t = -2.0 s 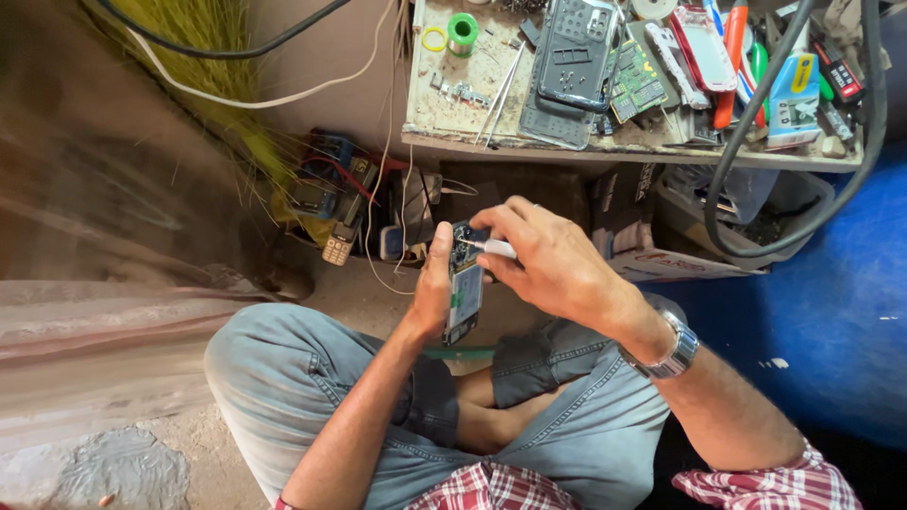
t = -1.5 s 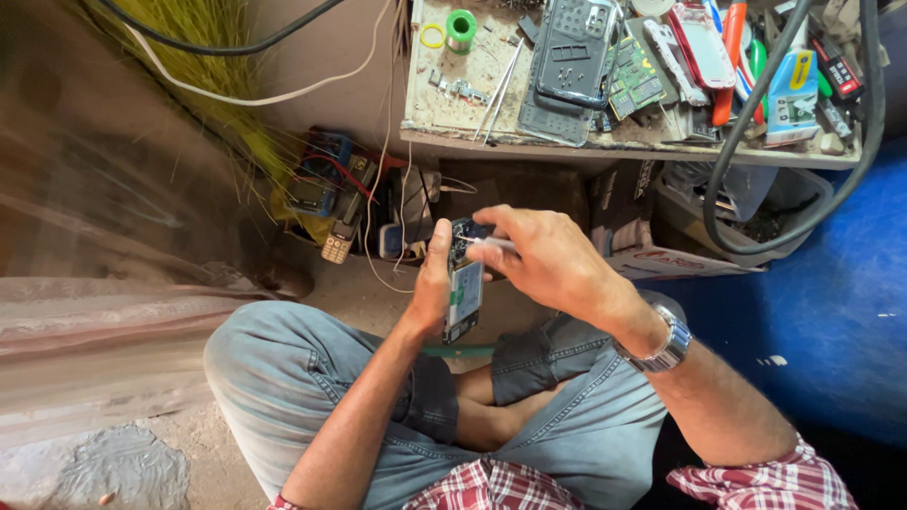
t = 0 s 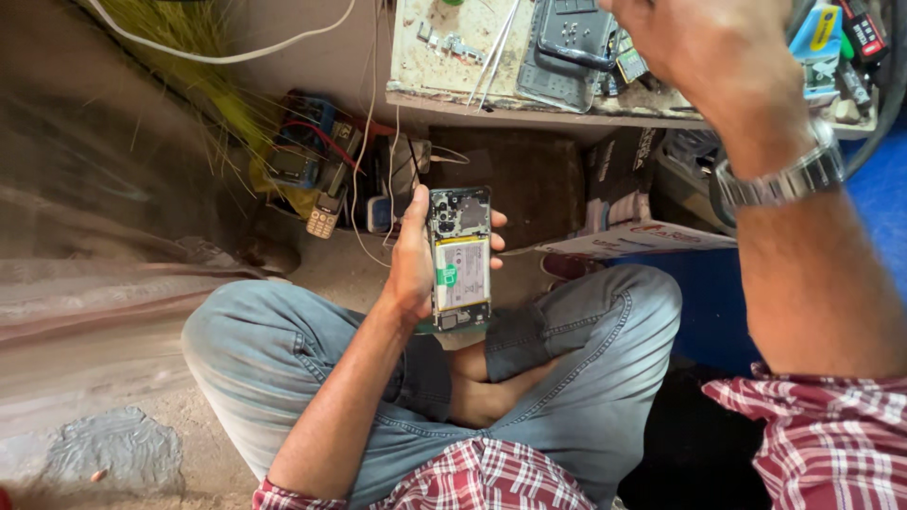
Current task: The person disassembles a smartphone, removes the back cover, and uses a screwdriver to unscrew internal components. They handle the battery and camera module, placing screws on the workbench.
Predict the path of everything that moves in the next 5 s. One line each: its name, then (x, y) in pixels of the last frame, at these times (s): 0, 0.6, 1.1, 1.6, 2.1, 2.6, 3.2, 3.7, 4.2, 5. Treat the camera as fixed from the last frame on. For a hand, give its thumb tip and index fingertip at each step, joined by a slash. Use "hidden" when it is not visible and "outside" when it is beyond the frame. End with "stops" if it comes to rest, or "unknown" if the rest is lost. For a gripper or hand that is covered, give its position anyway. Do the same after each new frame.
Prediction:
opened smartphone with exposed battery: (461, 259) (472, 274) (472, 278) (474, 283) (474, 284) (472, 280) (474, 282) (484, 301) (478, 284) (479, 285)
small precision screwdriver: hidden (513, 243) (501, 267) (584, 237) (572, 245) (493, 273) (489, 273) (525, 257) (562, 241) (518, 276)
motherboard cover plate with camera cutouts: (461, 213) (471, 225) (468, 230) (479, 234) (478, 234) (467, 232) (470, 237) (475, 236) stops
left hand: (416, 186)/(490, 208) (435, 198)/(502, 207) (436, 203)/(494, 221) (436, 198)/(507, 201) (436, 200)/(509, 206) (435, 208)/(493, 225) (440, 211)/(496, 229) (453, 222)/(513, 249) (437, 202)/(511, 207) (438, 211)/(501, 208)

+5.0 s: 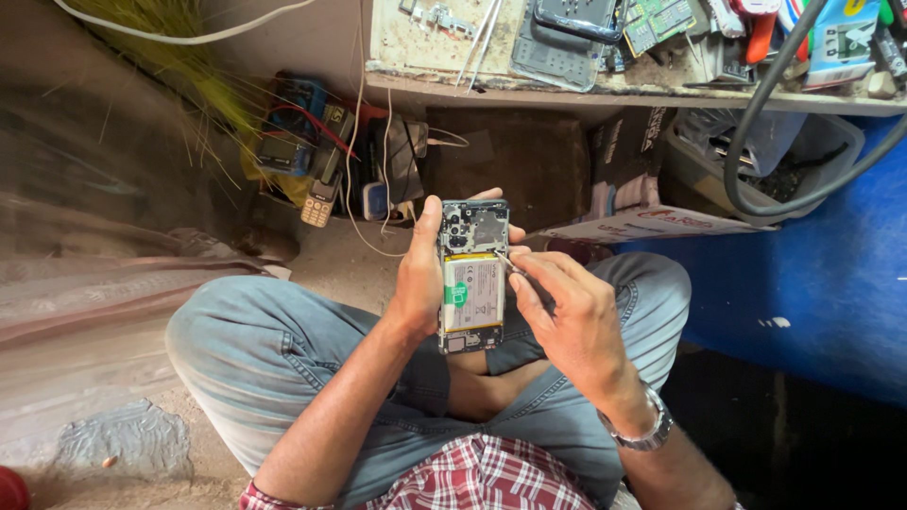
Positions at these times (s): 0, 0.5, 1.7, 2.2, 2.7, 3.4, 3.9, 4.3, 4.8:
opened smartphone with exposed battery: (473, 276) (471, 276) (471, 274) (468, 279) (473, 282) (472, 266) (464, 248) (469, 237) (464, 251)
small precision screwdriver: (514, 268) (526, 264) (513, 267) (512, 267) (544, 253) (635, 144) outside (600, 156) (532, 275)
motherboard cover plate with camera cutouts: (475, 227) (470, 224) (472, 226) (468, 227) (474, 231) (547, 150) outside outside outside
left hand: (427, 199)/(496, 193) (424, 193)/(498, 190) (426, 199)/(495, 192) (421, 198)/(494, 193) (429, 198)/(504, 198) (428, 181)/(504, 212) (430, 184)/(492, 189) (460, 223)/(491, 193) (465, 236)/(492, 193)
right hand: (514, 278)/(518, 257) (527, 273)/(524, 250) (514, 278)/(513, 254) (506, 276)/(511, 254) (505, 265)/(532, 217) (593, 159)/(602, 145) outside (576, 163)/(581, 148) (506, 287)/(500, 275)

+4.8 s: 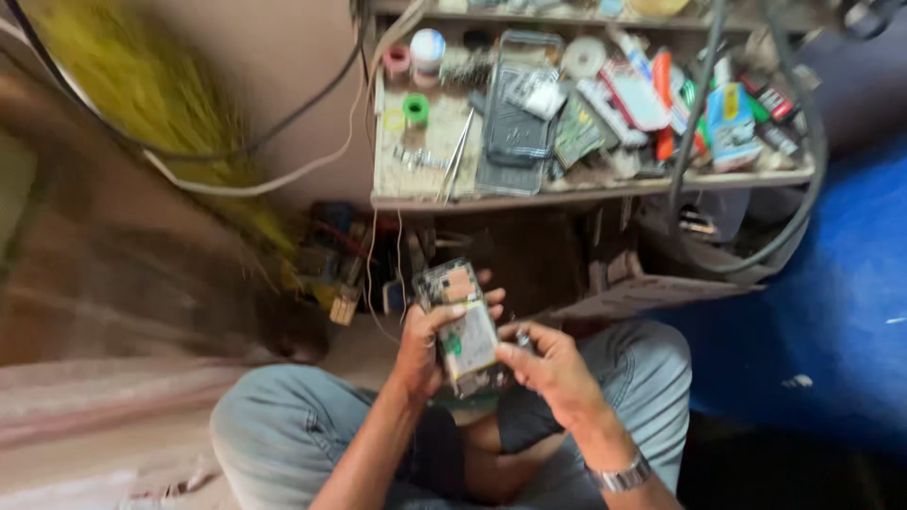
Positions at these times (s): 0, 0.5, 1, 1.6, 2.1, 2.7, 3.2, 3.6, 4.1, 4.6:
opened smartphone with exposed battery: (462, 327) (466, 331) (465, 333) (469, 337) (467, 338) (469, 338) (480, 336) (479, 335) (446, 328) (451, 325)
small precision screwdriver: (523, 340) (512, 312) (494, 317) (502, 303) (531, 311) (515, 348) (526, 342) (526, 346) (586, 291) (666, 85)
left hand: (458, 313)/(477, 278) (475, 333)/(488, 293) (475, 339)/(484, 296) (475, 347)/(488, 311) (450, 319)/(491, 288) (460, 325)/(478, 286) (439, 304)/(495, 284) (428, 318)/(501, 293) (400, 304)/(466, 279) (408, 294)/(472, 274)
right hand: (502, 353)/(497, 345) (497, 316)/(499, 302) (488, 317)/(486, 300) (491, 321)/(491, 315) (518, 320)/(518, 314) (503, 360)/(497, 354) (517, 352)/(504, 349) (518, 356)/(504, 350) (581, 306)/(581, 274) (655, 97)/(677, 83)

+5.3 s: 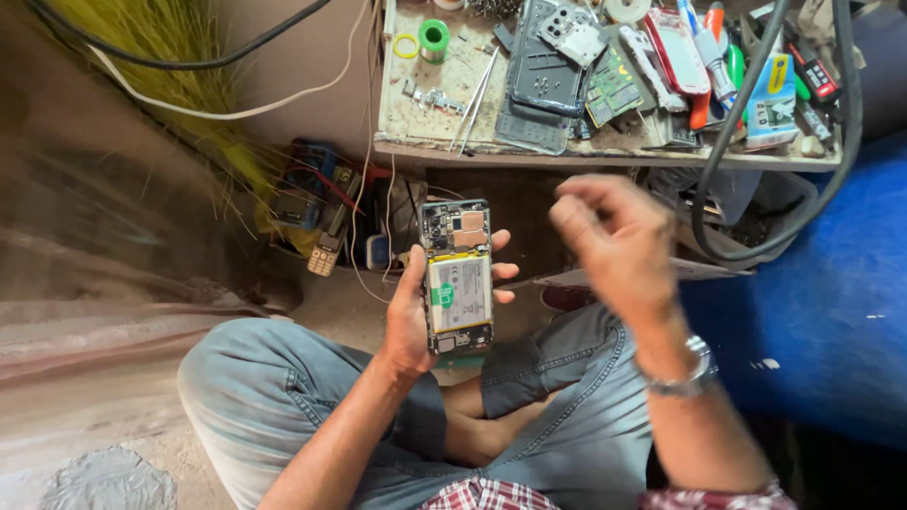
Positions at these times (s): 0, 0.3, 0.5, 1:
opened smartphone with exposed battery: (458, 278) (465, 279) (465, 279) (470, 318)
left hand: (412, 244)/(485, 227) (431, 263)/(488, 239) (435, 269)/(486, 240) (404, 285)/(485, 275)
right hand: (571, 201)/(576, 191) (496, 259)/(500, 254) (491, 257)/(492, 252) (518, 293)/(521, 283)

